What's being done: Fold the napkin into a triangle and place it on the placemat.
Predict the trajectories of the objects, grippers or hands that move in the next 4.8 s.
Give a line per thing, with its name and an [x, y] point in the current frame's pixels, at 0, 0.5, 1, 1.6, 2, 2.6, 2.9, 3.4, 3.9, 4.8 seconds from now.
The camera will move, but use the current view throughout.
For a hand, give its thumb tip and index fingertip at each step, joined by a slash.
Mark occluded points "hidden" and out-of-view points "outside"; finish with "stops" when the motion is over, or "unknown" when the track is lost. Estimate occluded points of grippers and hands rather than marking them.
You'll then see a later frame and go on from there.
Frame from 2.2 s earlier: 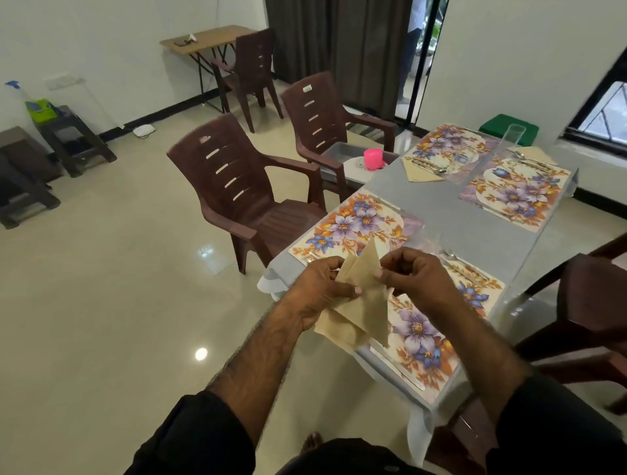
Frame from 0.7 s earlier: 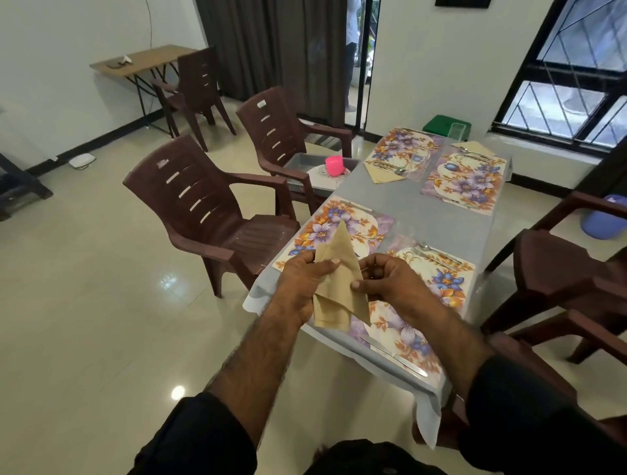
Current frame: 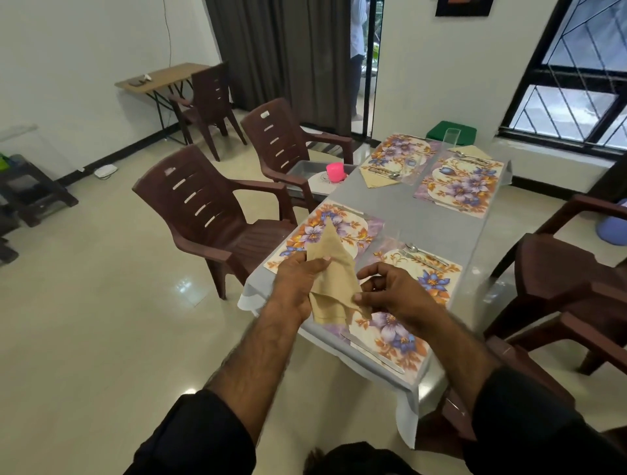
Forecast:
beige paper napkin: [335, 269] [385, 295] [403, 330] [378, 318] [370, 292] [376, 245] [379, 239] [416, 247] [424, 209] [420, 240]
beige paper napkin: [327, 308] [388, 341] [396, 366] [363, 348] [364, 330] [340, 273] [306, 224] [355, 209] [391, 191] [383, 196]
left hand: [331, 262]/[328, 257] [402, 290]/[394, 282] [426, 325]/[411, 304] [391, 311]/[382, 292] [374, 284]/[367, 279] [337, 248]/[338, 245] [304, 207]/[303, 207] [355, 196]/[354, 195] [390, 180]/[386, 180] [382, 184]/[380, 185]
right hand: [355, 300]/[357, 280] [413, 305]/[410, 288] [433, 275]/[430, 259] [422, 249]/[423, 242] [393, 292]/[389, 287] [388, 241]/[384, 239] [377, 231]/[380, 233] [412, 237]/[419, 235] [438, 212]/[438, 212] [427, 243]/[427, 241]

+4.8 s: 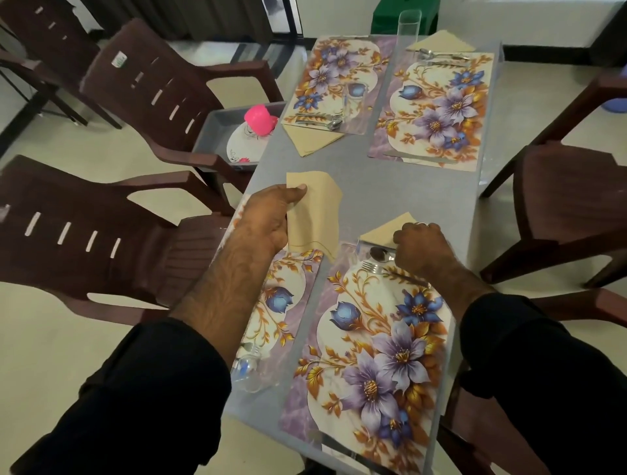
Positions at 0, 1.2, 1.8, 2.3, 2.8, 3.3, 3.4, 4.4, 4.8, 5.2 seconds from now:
beige paper napkin: [391, 231] [398, 235] [403, 237] stops
beige paper napkin: [313, 213] [297, 233] [301, 290] [125, 392] [76, 393] [63, 323] [47, 324] outside [2, 295] [15, 306]
left hand: [307, 192]/[303, 192] [289, 210]/[281, 207] [289, 256]/[287, 254] [68, 370]/[92, 361] [35, 414]/[55, 386] [21, 341]/[36, 322] [15, 330]/[31, 312] [3, 280]/[10, 274] outside/[12, 267] outside/[19, 284]
right hand: [401, 249]/[401, 242] [428, 257]/[425, 255] [362, 264]/[346, 275] [135, 399]/[149, 345] [70, 372]/[95, 337] [70, 289]/[75, 275] [46, 296]/[39, 286] outside outside/[5, 291] [14, 304]/[28, 301]

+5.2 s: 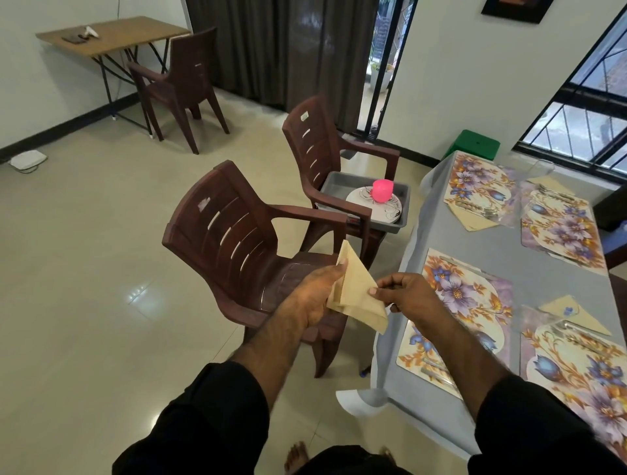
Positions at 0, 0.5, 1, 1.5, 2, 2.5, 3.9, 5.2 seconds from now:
beige paper napkin: [358, 291] [359, 292] [366, 300] [377, 273] [370, 265] [361, 270] [420, 292] [492, 276]
left hand: [345, 264]/[351, 273] [350, 266]/[356, 274] [360, 266]/[363, 277] [363, 271]/[362, 268] [359, 252]/[360, 253] [332, 228]/[358, 250] [414, 252]/[416, 254] [469, 252]/[478, 233]
right hand: [368, 288]/[373, 289] [375, 288]/[380, 279] [381, 284]/[376, 290] [385, 250]/[389, 250] [375, 248]/[380, 245] [378, 256]/[379, 254] [438, 303]/[440, 292] [501, 265]/[496, 259]

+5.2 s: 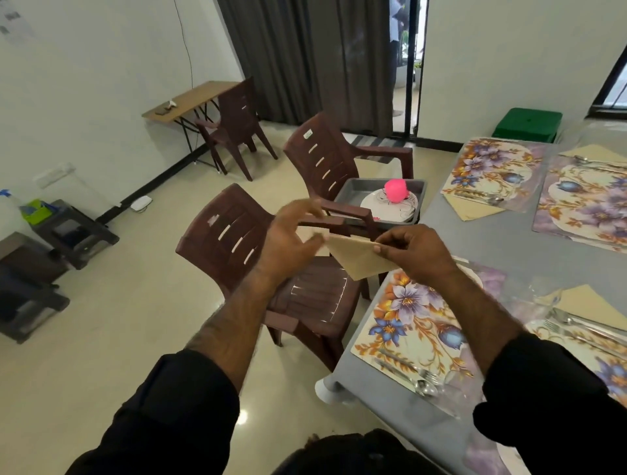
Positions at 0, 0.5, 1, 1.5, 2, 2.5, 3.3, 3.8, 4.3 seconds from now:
beige paper napkin: [359, 256] [366, 261] [357, 268] [321, 270] [251, 261] [235, 251] [378, 250] [421, 260] [418, 254]
left hand: [325, 234]/[325, 217] [317, 263]/[317, 263] [331, 266]/[331, 261] [320, 249]/[323, 252] [267, 237]/[272, 239] [261, 230]/[265, 233] [367, 254]/[365, 248] [403, 260]/[401, 255] [394, 267]/[389, 260]
right hand: [374, 246]/[375, 240] [389, 242]/[385, 239] [377, 247]/[373, 243] [349, 255]/[347, 256] [315, 245]/[315, 245] [298, 268]/[303, 266] [392, 264]/[392, 247] [432, 269]/[435, 245] [438, 272]/[441, 274]

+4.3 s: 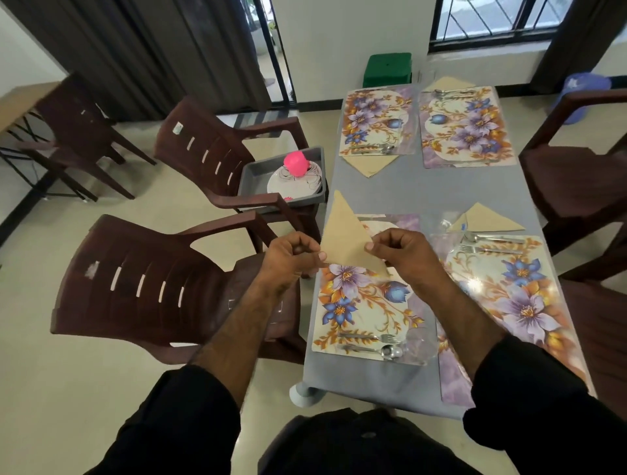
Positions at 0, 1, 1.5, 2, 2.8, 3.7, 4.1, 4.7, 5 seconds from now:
beige paper napkin: [346, 238] [358, 397] [375, 386] [377, 378] stops
left hand: [325, 256]/[318, 251] [327, 383]/[321, 376] [342, 368]/[337, 367] [343, 357]/[334, 357] [354, 379]/[352, 359] [185, 402]/[184, 395] outside/[41, 473] outside outside
right hand: [369, 245]/[372, 246] [387, 390]/[391, 383] [409, 380]/[414, 378] [410, 365]/[418, 370] [394, 384]/[398, 365] [240, 388]/[250, 385] [86, 445]/[93, 443] [20, 370]/[27, 372] [2, 306]/[7, 309]

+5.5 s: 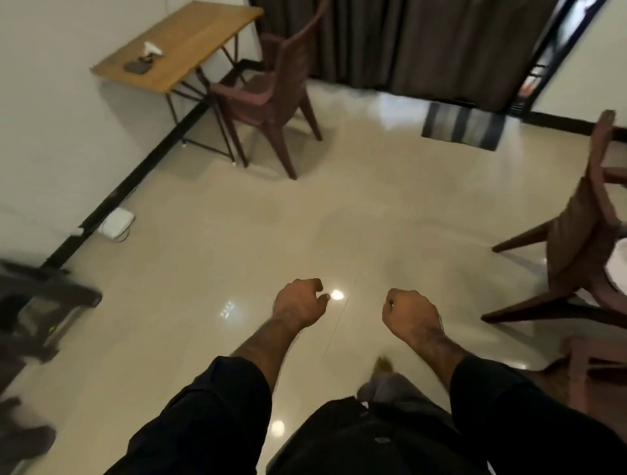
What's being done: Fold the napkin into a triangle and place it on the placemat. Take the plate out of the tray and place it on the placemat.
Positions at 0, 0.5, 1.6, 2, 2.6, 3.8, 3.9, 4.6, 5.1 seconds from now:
stack of pink bowls: outside outside outside outside outside [610, 258] [590, 255] [588, 278] [604, 269]
single pink bowl: hidden hidden hidden hidden hidden outside outside outside [620, 268]
left hand: [327, 294]/[319, 290] [403, 179]/[393, 180] [567, 63]/[559, 66] outside outside outside outside outside outside
right hand: [391, 305]/[394, 309] [461, 189]/[459, 196] [603, 78]/[599, 85] outside outside [607, 246]/[607, 249] [595, 245]/[587, 246] [599, 267]/[580, 267] [592, 259]/[600, 256]

